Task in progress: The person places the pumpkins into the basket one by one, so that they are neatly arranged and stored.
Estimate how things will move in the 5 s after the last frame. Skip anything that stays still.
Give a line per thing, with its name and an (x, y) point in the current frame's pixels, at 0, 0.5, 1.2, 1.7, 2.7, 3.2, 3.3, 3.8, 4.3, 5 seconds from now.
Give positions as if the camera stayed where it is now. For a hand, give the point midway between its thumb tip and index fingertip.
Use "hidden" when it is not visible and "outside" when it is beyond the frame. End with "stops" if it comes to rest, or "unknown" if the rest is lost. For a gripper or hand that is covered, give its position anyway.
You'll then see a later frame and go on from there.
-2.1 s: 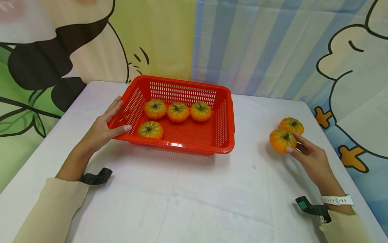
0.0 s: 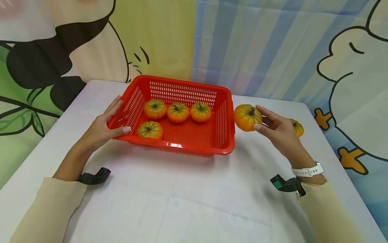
small orange pumpkin: (247, 117) (239, 120) (223, 114) (213, 108) (189, 104) (180, 111) (178, 114) (175, 125) (172, 130) (173, 133)
right hand: (254, 115) (244, 117) (228, 111) (217, 103) (192, 99) (181, 106) (178, 109) (173, 121) (169, 126) (170, 130)

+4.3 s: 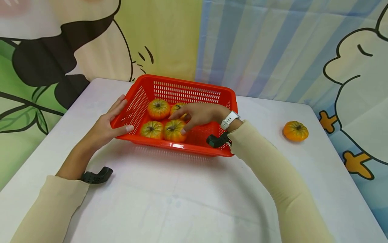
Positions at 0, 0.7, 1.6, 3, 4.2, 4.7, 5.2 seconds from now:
right hand: (173, 127) (173, 131) (177, 128) (182, 118) (230, 109) (249, 120) (277, 117)

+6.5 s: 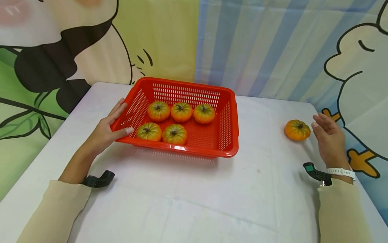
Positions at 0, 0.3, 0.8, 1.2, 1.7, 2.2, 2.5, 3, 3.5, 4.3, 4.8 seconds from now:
small orange pumpkin: (297, 130) (297, 130) (295, 130) (295, 130) (292, 128) (285, 125) (277, 122) (267, 120) (263, 116) (251, 112) (234, 112)
right hand: (316, 119) (311, 122) (303, 124) (304, 125) (301, 123) (293, 120) (285, 116) (276, 114) (272, 109) (259, 102) (240, 103)

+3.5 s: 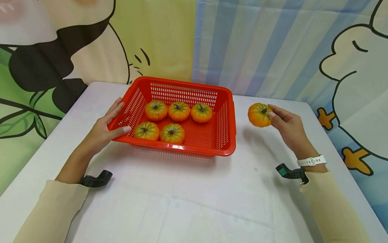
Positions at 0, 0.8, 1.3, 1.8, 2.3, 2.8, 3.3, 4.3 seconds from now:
small orange pumpkin: (260, 115) (248, 109) (232, 110) (218, 111) (202, 111) (195, 121) (196, 129) (196, 135)
right hand: (268, 109) (256, 101) (237, 102) (221, 102) (203, 102) (192, 112) (191, 122) (191, 128)

